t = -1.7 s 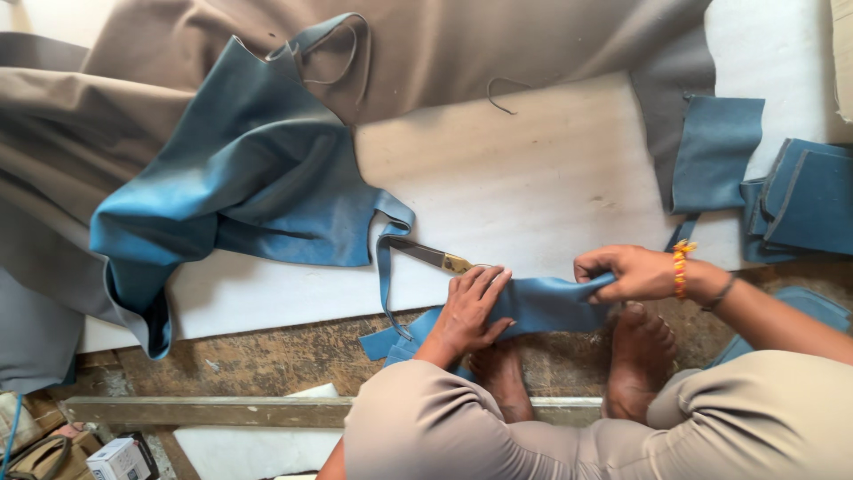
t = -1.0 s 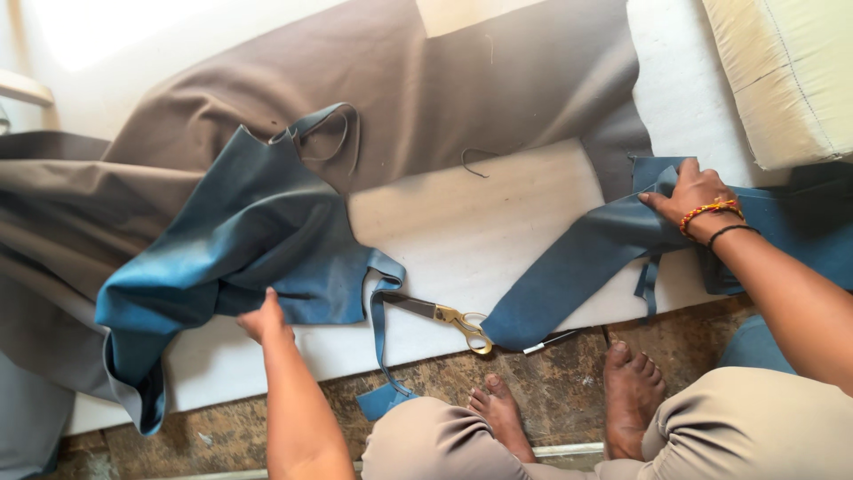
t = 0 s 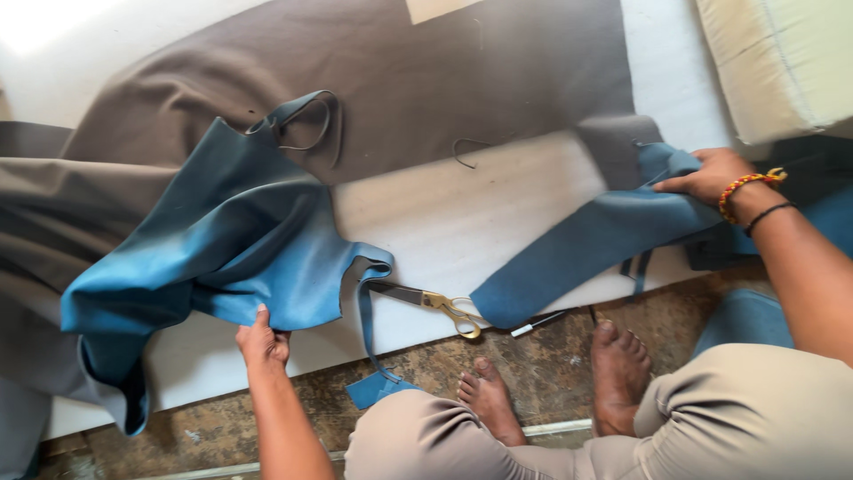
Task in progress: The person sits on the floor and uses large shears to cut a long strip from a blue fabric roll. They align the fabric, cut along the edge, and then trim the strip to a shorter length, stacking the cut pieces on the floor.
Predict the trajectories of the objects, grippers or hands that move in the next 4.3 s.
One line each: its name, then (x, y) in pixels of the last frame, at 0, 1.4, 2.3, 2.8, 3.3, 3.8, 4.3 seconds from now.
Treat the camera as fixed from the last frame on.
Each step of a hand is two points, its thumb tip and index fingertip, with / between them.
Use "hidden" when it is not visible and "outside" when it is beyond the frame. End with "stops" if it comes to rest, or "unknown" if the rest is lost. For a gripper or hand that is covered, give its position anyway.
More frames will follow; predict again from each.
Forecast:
brass-handled shears: (429, 299) (429, 299) (479, 296) (464, 191) (487, 152) (483, 154) (493, 141)
large blue and grey fabric sheet: (200, 233) (201, 199) stops
long blue fabric strip with rounded end: (580, 247) (201, 320) (256, 292) (256, 276) (263, 267) stops
left hand: (263, 305)/(254, 299) (209, 315)/(160, 314) (283, 225)/(255, 208) (277, 214)/(255, 202) stops
right hand: (658, 190)/(674, 180) (541, 288)/(543, 285) (488, 325)/(499, 313) (431, 182)/(424, 203) (463, 132)/(446, 156) (466, 138)/(450, 161) (482, 122)/(463, 148)

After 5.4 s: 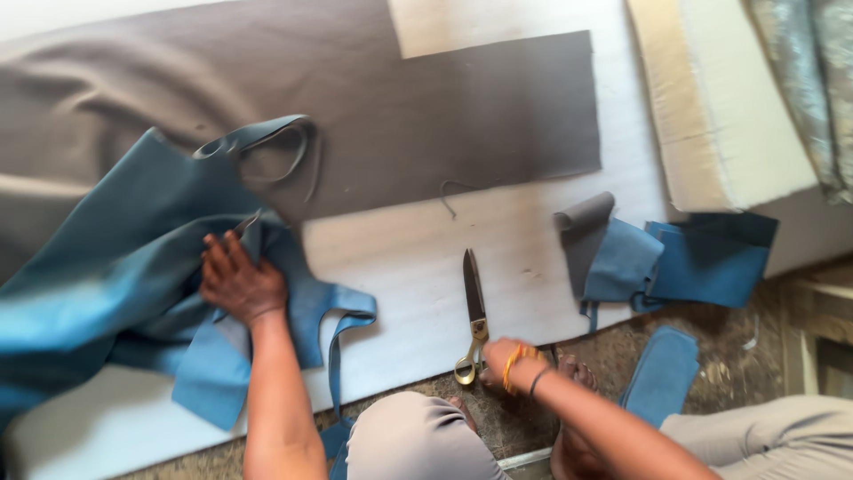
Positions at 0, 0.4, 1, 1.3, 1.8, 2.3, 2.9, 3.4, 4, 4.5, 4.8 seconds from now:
long blue fabric strip with rounded end: (220, 340) (251, 354) (316, 287) (392, 201) (427, 130) (524, 115) (418, 58) (466, 120) (459, 136) (522, 78) (558, 53)
left hand: (260, 257)/(230, 235) (293, 305)/(289, 289) (262, 287)/(282, 262) (285, 255)/(290, 237) (336, 225)/(316, 197) (527, 112)/(547, 60) outside (314, 151)/(322, 133) (331, 158)/(299, 126) (522, 108)/(532, 30) (632, 35)/outside
right hand: (484, 377)/(495, 361) (431, 200)/(424, 201) (420, 313)/(397, 287) (554, 178)/(542, 175) (533, 180)/(540, 167) (540, 117)/(530, 98) (514, 180)/(499, 169) (570, 131)/(562, 125) (543, 144)/(556, 127) (570, 64)/(547, 60) (535, 112)/(513, 94)

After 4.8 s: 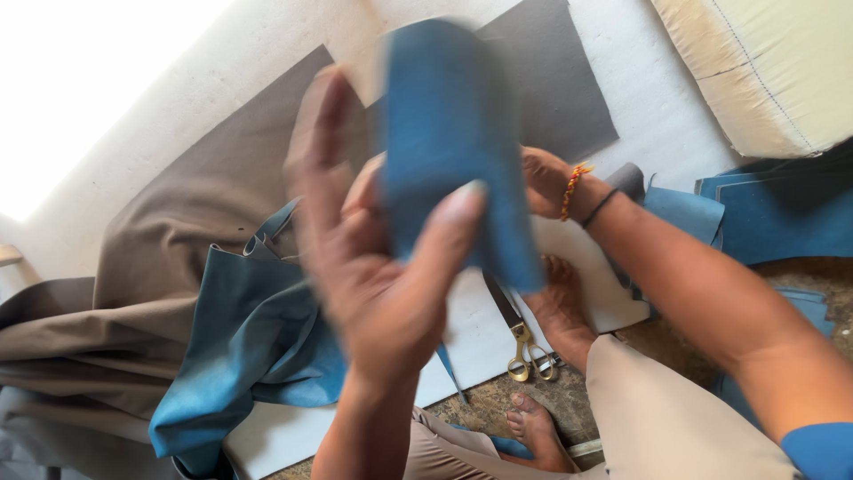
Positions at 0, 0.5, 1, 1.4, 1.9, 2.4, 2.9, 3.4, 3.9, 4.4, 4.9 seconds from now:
long blue fabric strip with rounded end: (453, 153) (375, 235) (466, 170) (464, 167) (422, 166) (444, 147) (460, 154) (491, 135) (478, 147) stops
left hand: (452, 212)/(332, 109) (276, 300)/(210, 252) (363, 228)/(346, 214) (360, 223)/(350, 221) (301, 119)/(251, 101) (512, 269)/(467, 253) (490, 263)/(446, 254) (392, 239)/(377, 229) (362, 218)/(331, 203) (361, 218)/(349, 203) (364, 217)/(352, 203)
right hand: (488, 178)/(467, 152) (490, 129)/(474, 84) (558, 112)/(591, 101) (575, 117)/(586, 101) (535, 351)/(531, 340) (476, 80)/(466, 49) (484, 70)/(500, 78) (600, 74)/(598, 58) (600, 106)/(610, 101) (601, 109)/(615, 109) (607, 108)/(621, 110)

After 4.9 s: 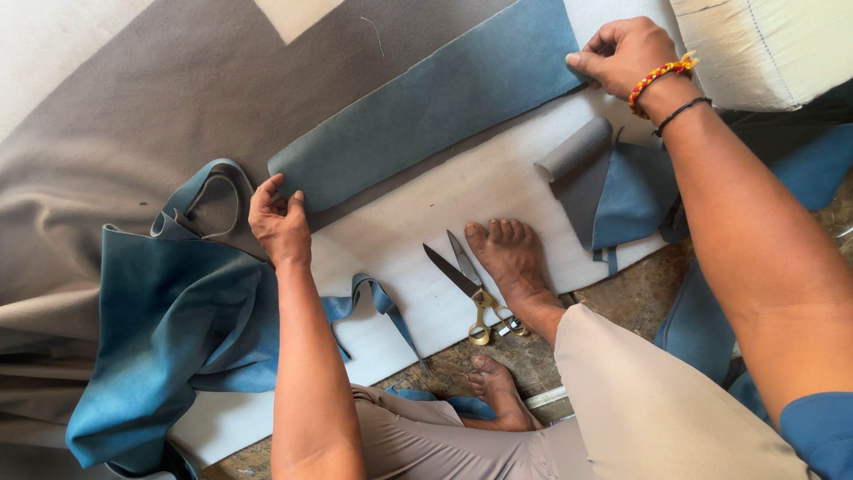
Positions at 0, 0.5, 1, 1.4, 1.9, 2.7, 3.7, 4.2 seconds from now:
brass-handled shears: (481, 297) (481, 297) (481, 297) (492, 322) (488, 314) (480, 341) (376, 362) (432, 328)
large blue and grey fabric sheet: (149, 320) (149, 320) (146, 391) (164, 421) stops
long blue fabric strip with rounded end: (433, 104) (426, 104) (404, 145) stops
narrow blue scrap with thin tail: hidden hidden hidden hidden hidden hidden (378, 321) (391, 340)
looped blue fabric strap: (197, 184) (197, 184) (197, 184) (213, 235) (180, 371) stops
left hand: (299, 193)/(282, 176) (295, 204)/(272, 182) (205, 323)/(158, 337) (253, 261)/(241, 234) (211, 399)/(181, 408) (343, 380)/(316, 370) (313, 395)/(288, 429) (315, 394)/(292, 431)
right hand: (571, 60)/(585, 62) (571, 63)/(590, 56) (521, 315)/(520, 301) (490, 366)/(494, 348) (485, 359)/(489, 342) (478, 390)/(491, 379) (360, 402)/(380, 404) (404, 361)/(417, 369)

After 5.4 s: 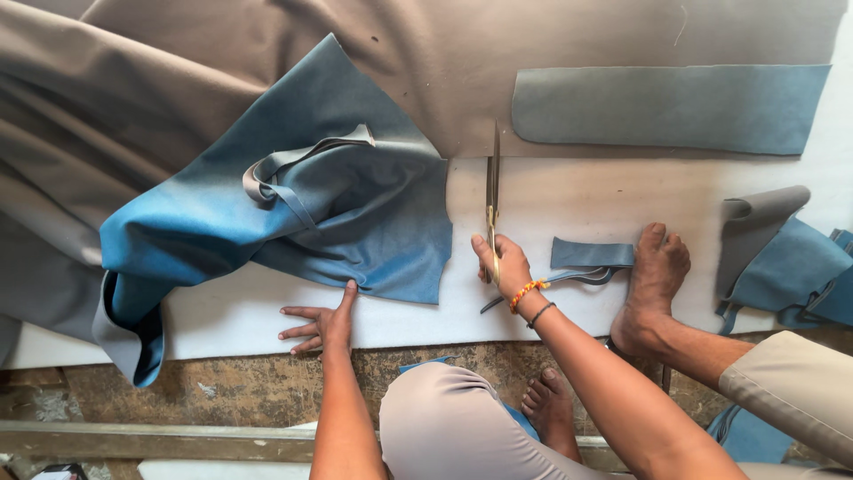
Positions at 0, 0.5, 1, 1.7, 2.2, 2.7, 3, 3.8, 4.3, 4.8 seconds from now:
brass-handled shears: (492, 216) (453, 220) (438, 194) (436, 122) (425, 54) outside outside (678, 208) (759, 206) outside
large blue and grey fabric sheet: (240, 193) (240, 193) (240, 193) (240, 193) (240, 193) (240, 193) (240, 193) (189, 241) outside outside
narrow blue scrap with thin tail: (586, 260) (586, 260) (586, 260) (586, 260) (586, 260) (586, 260) (586, 260) (586, 260) (586, 260) (597, 319)
left hand: (355, 280)/(279, 309) (354, 280)/(280, 307) (355, 282)/(281, 309) (359, 274)/(288, 300) (362, 270)/(294, 298) (363, 268)/(296, 297) (361, 270)/(295, 299) (311, 250)/(293, 256) (148, 290)/(93, 298) (566, 298)/(582, 284)
right hand: (475, 238)/(482, 257) (438, 245)/(451, 266) (424, 218)/(435, 242) (438, 151)/(445, 180) (433, 87)/(451, 118) (432, 25)/(450, 63) outside/(452, 28) (697, 233)/(743, 219) (730, 276)/(778, 276) (822, 326)/outside

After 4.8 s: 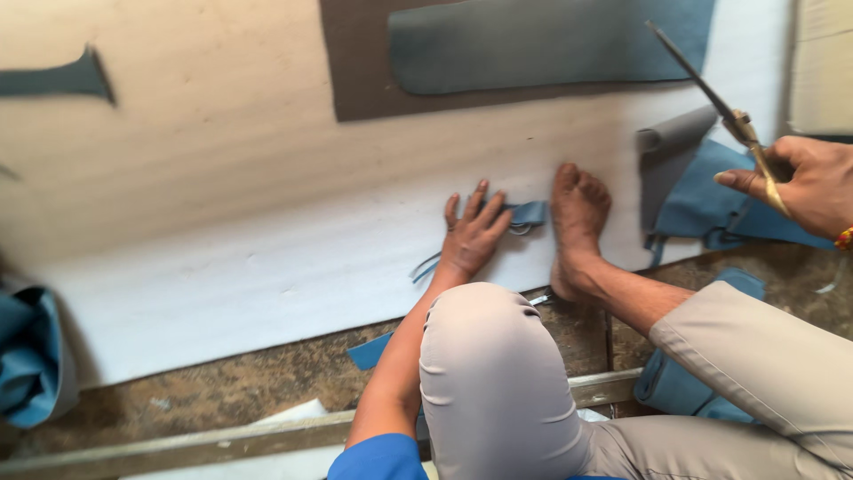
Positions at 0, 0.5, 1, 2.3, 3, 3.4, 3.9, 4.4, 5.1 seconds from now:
brass-handled shears: (740, 127) (796, 58) (710, 127) (585, 165) (585, 165) (585, 165) (585, 165) (585, 165) (629, 101)
long blue fabric strip with rounded end: (546, 44) (546, 44) (546, 44) (254, 207) (283, 240) (313, 259) stops
L-shaped grey fabric piece: (363, 53) (363, 53) (363, 53) (161, 143) (222, 162) (285, 156) stops
narrow blue scrap with thin tail: (517, 216) (384, 358) hidden (334, 423) stops
left hand: (501, 222)/(513, 206) (441, 266)/(436, 256) (358, 97)/(332, 100) (258, 279)/(264, 284) (345, 303)/(350, 305) (272, 232)/(238, 225) (242, 185)/(199, 172) (256, 199)/(207, 189) (450, 331)/(446, 326)
right hand: (721, 204)/(768, 205) (759, 108)/(800, 125) (668, 156)/(701, 173) (345, 136)/(356, 120) (400, 206)/(408, 200) (437, 220)/(451, 200) (453, 230)/(460, 203) (454, 229)/(461, 203) (656, 87)/(655, 86)

